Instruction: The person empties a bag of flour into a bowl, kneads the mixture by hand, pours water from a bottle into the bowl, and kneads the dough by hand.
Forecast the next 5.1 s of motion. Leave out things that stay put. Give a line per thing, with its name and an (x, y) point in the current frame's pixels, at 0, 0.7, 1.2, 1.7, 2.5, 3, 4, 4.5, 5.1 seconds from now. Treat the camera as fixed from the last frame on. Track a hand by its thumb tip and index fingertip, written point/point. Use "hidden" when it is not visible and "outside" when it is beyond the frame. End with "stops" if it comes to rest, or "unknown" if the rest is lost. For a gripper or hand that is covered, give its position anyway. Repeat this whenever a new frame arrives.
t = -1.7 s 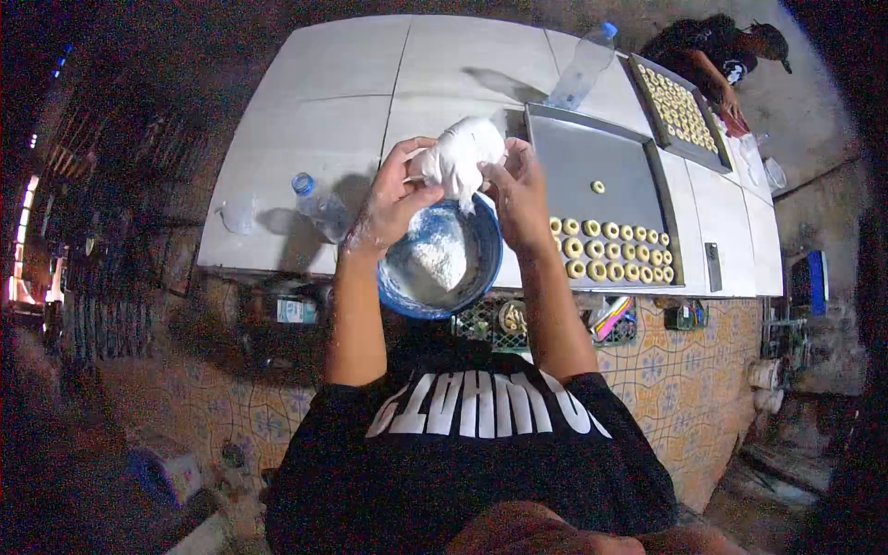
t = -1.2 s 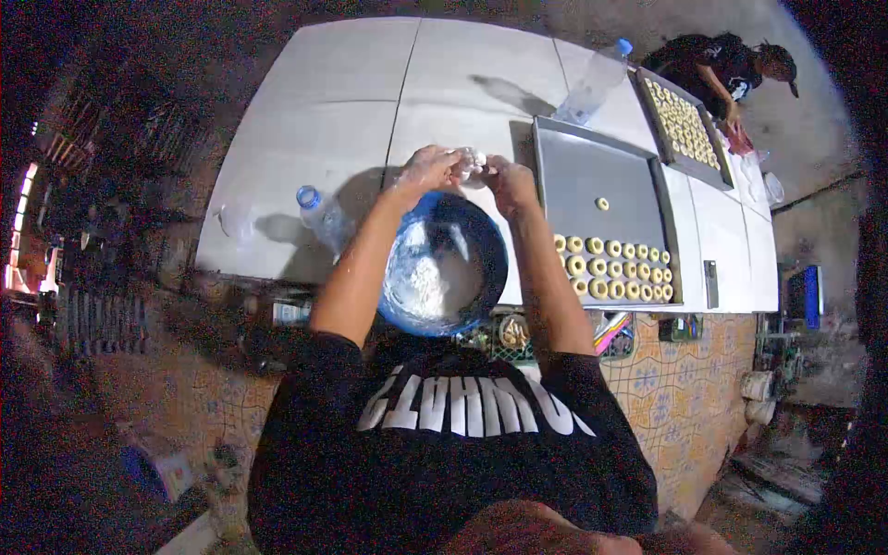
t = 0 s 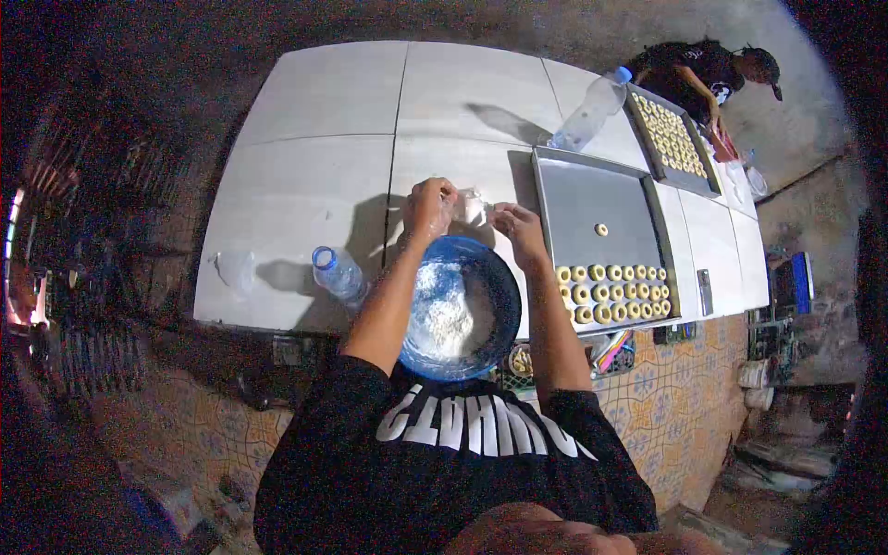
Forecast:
blue plastic mixing bowl: (452, 308) (448, 303) (462, 313) (462, 312) (459, 318) (459, 319) (457, 321) (458, 319) (472, 320)
left hand: (452, 196)/(451, 195) (408, 321)/(408, 312) (420, 356)/(396, 334) (400, 336)/(398, 305) (394, 340)/(396, 310) (395, 340)/(399, 311) (392, 329)/(397, 294) (393, 322)/(397, 289) (406, 319)/(412, 286)
right hand: (501, 212)/(495, 210) (508, 301)/(512, 286) (537, 321)/(541, 305) (529, 325)/(539, 311) (472, 345)/(472, 337) (456, 352)/(445, 327) (438, 366)/(430, 353) (441, 371)/(444, 360) (432, 358)/(426, 338)

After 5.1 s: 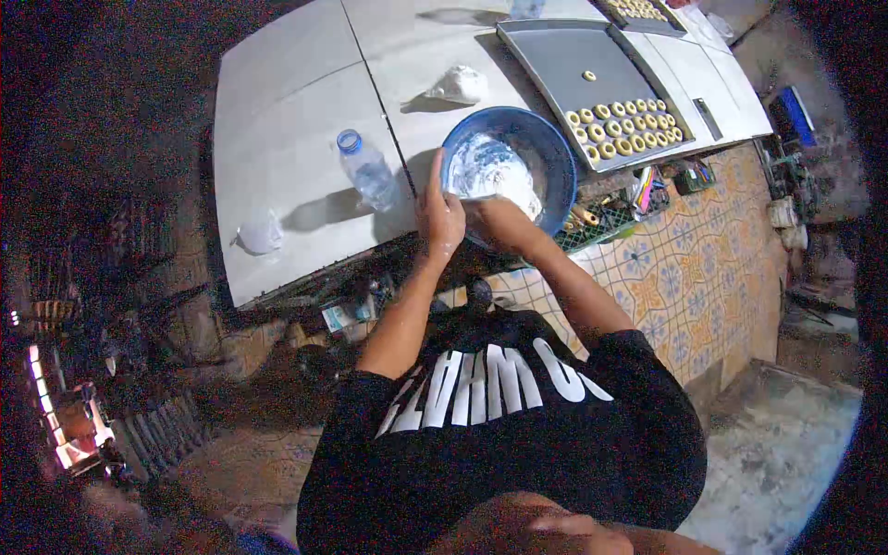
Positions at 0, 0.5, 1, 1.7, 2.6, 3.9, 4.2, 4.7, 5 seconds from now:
left hand: (445, 191)/(438, 151) (441, 181)/(431, 157) (441, 171)/(432, 145) (444, 165)/(435, 134) (452, 168)/(448, 135) (447, 166)/(440, 133) stops
right hand: (484, 226)/(470, 210) (489, 223)/(463, 207) (532, 212)/(528, 211) (542, 203)/(532, 194) (520, 190)/(506, 177) (525, 186)/(517, 182) (517, 221)/(509, 218) (495, 215)/(488, 213) (513, 196)/(483, 165)

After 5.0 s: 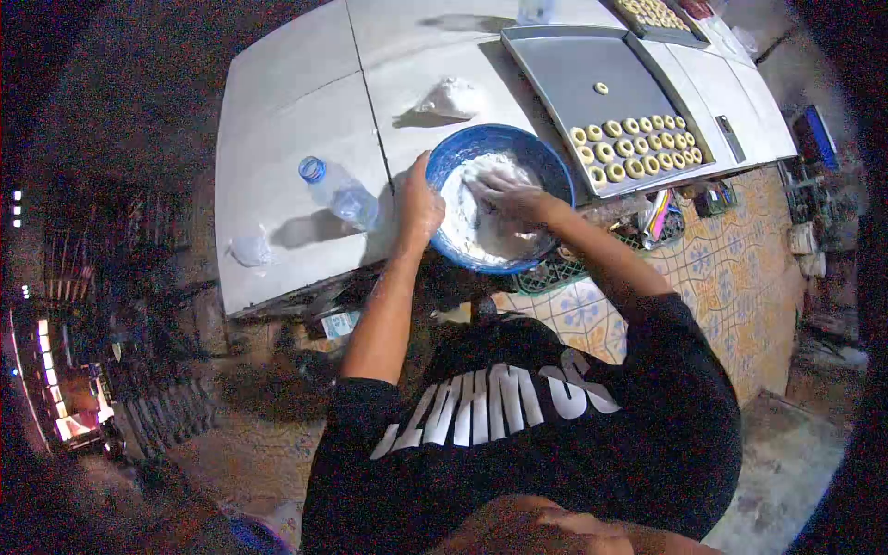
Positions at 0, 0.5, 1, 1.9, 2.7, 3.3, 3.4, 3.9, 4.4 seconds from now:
right hand: (505, 222)/(472, 187) (484, 216)/(458, 189) (484, 216)/(455, 213) (475, 210)/(456, 194) (473, 200)/(464, 192) (466, 192)/(464, 187) (472, 221)/(459, 211) (462, 228)/(459, 223) (473, 237)/(458, 227)

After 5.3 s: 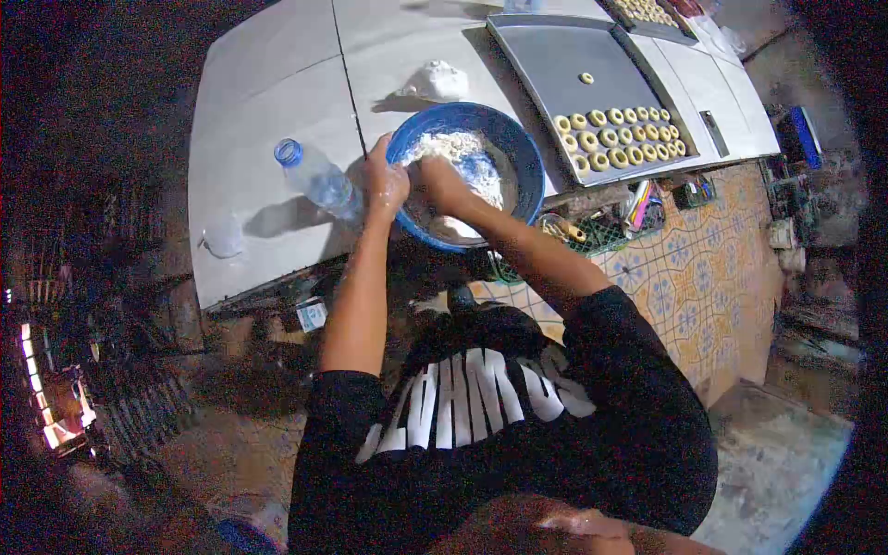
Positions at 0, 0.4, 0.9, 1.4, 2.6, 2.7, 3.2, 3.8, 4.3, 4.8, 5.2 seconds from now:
left hand: (394, 162)/(393, 132) (392, 168)/(386, 139) (397, 168)/(393, 139) (392, 164)/(386, 135) (396, 187)/(382, 164) (396, 190)/(384, 166) (390, 179)/(382, 152) (390, 171)/(384, 145) (394, 167)/(382, 147) (397, 178)/(388, 164) (399, 193)/(385, 183)
right hand: (410, 184)/(415, 179) (474, 229)/(476, 227) (426, 186)/(423, 181) (456, 211)/(455, 203) (420, 177)/(422, 175) (429, 191)/(431, 180) (407, 193)/(417, 188) (410, 204)/(420, 199) (427, 210)/(434, 209) (421, 200)/(429, 192) (405, 190)/(416, 185)

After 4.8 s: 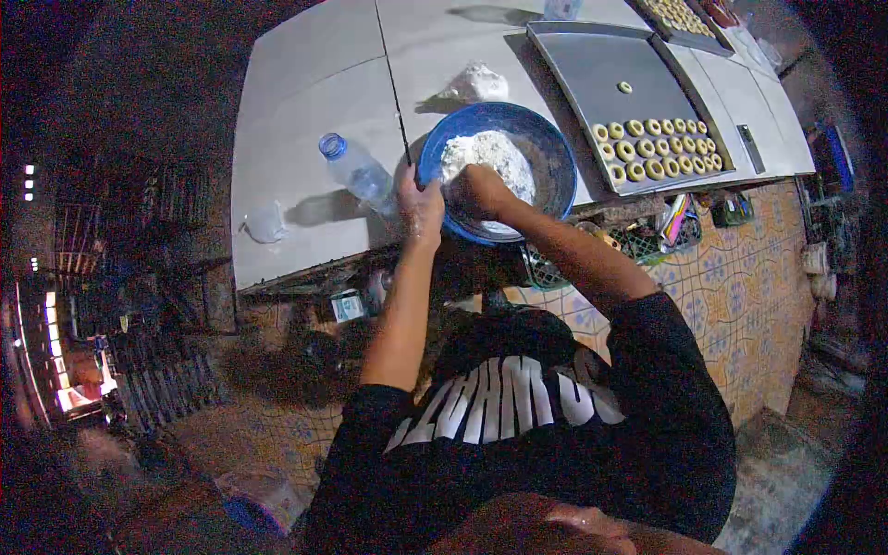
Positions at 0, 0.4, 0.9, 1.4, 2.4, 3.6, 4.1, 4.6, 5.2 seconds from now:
left hand: (437, 176)/(430, 162) (439, 191)/(426, 181) (441, 184)/(432, 173) (432, 161)/(427, 156) (452, 189)/(437, 176) (437, 177)/(422, 162) (436, 161)/(424, 148) (440, 159)/(431, 143) (438, 170)/(426, 151)
right hand: (460, 199)/(468, 191) (445, 189)/(456, 185) (445, 193)/(460, 186) (462, 204)/(468, 200) (461, 182)/(472, 177) (449, 173)/(460, 172) (447, 188)/(458, 185) (484, 210)/(484, 207) (453, 186)/(461, 180)

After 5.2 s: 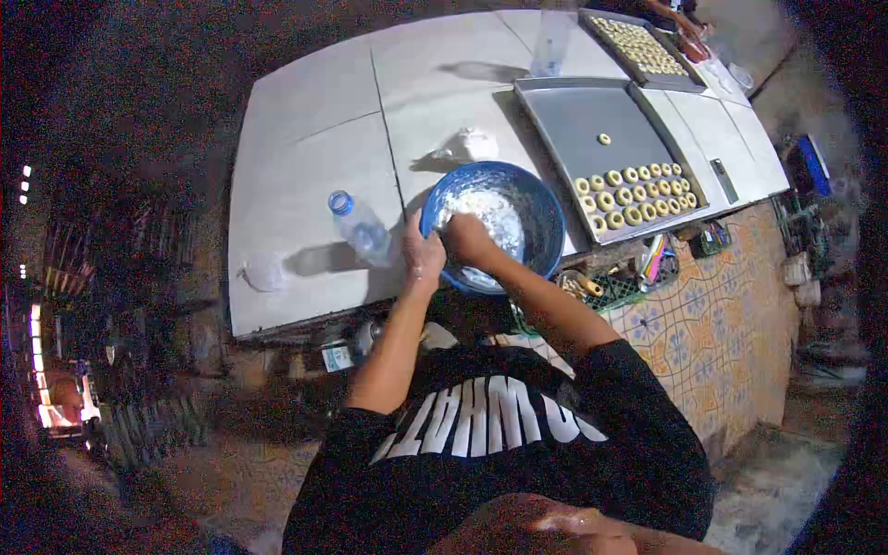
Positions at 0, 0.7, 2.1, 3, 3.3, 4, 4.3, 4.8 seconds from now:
blue plastic mixing bowl: (493, 228) (499, 230) (504, 229) stops
left hand: (434, 229)/(422, 210) (439, 207)/(438, 194) (439, 219)/(441, 193) (443, 216)/(441, 193) stops
right hand: (447, 243)/(455, 238) (452, 244)/(458, 242) (480, 241)/(479, 234) (491, 243)/(488, 232) (487, 265)/(474, 246) (468, 242)/(464, 232) (469, 252)/(455, 235) (478, 233)/(477, 224)

